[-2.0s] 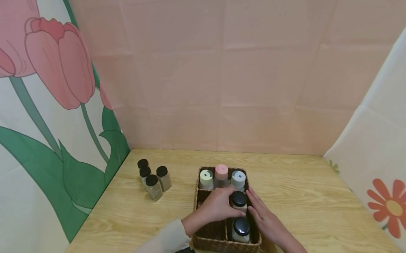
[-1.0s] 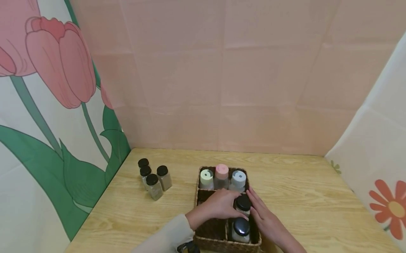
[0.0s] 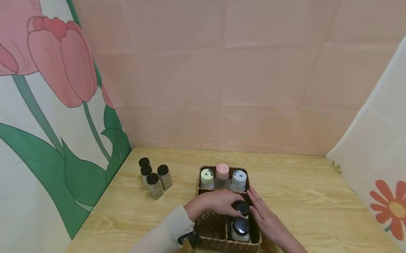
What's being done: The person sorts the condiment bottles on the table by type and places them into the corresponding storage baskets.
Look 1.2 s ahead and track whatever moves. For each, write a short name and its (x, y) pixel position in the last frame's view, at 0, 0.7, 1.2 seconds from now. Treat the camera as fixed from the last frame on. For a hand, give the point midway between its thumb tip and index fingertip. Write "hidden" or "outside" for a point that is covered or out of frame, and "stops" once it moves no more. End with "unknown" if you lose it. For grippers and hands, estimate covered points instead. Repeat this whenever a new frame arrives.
left hand: (255, 211) (247, 200) (228, 184)

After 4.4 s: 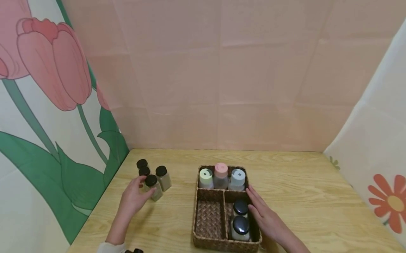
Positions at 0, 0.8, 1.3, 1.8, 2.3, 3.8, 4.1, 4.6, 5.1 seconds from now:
glass spice jar with black lid: (154, 187) (155, 186) (156, 185) (155, 185) (155, 183) (182, 179) (188, 179) (205, 179) (216, 183)
left hand: (160, 182) (163, 183) (164, 183) (164, 184) (164, 182) (196, 176) (202, 175) (219, 176) (229, 180)

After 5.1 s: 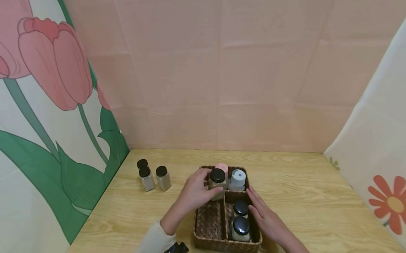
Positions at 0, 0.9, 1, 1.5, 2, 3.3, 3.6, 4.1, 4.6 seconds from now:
glass spice jar with black lid: (218, 183) (233, 187) (233, 187) (236, 187) (238, 187) (241, 192) (241, 192) (240, 192) (240, 195)
left hand: (229, 180) (244, 184) (244, 184) (247, 184) (249, 184) (254, 192) (254, 192) (253, 191) (252, 195)

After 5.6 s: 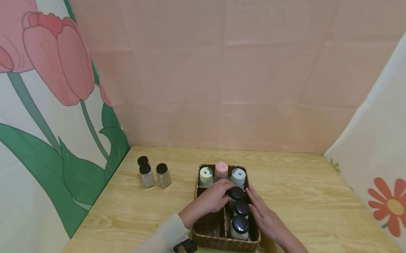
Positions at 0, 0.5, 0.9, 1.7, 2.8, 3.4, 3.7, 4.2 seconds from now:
left hand: (245, 193) (238, 188) (216, 178) (194, 178) (173, 175) stops

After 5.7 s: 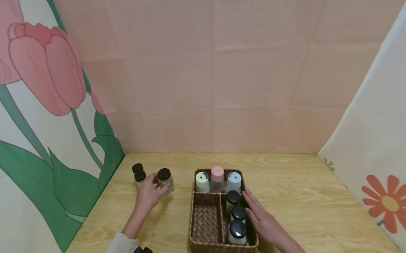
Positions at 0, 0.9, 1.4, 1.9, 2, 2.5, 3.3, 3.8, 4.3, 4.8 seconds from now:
glass spice jar with black lid: (166, 180) (174, 181) (181, 185) (189, 192) (191, 194) (198, 202) (205, 215) (209, 222) (211, 229) (212, 230)
left hand: (176, 180) (185, 181) (192, 184) (200, 191) (202, 193) (209, 200) (215, 214) (220, 222) (221, 229) (222, 231)

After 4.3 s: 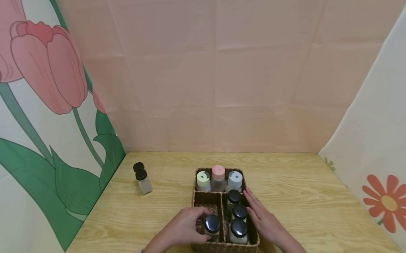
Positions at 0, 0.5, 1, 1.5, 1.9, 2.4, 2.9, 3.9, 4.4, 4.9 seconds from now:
left hand: (222, 228) (223, 229) (223, 231) (223, 231) (222, 227) (207, 216) (193, 195) (165, 180) (156, 178) (153, 178)

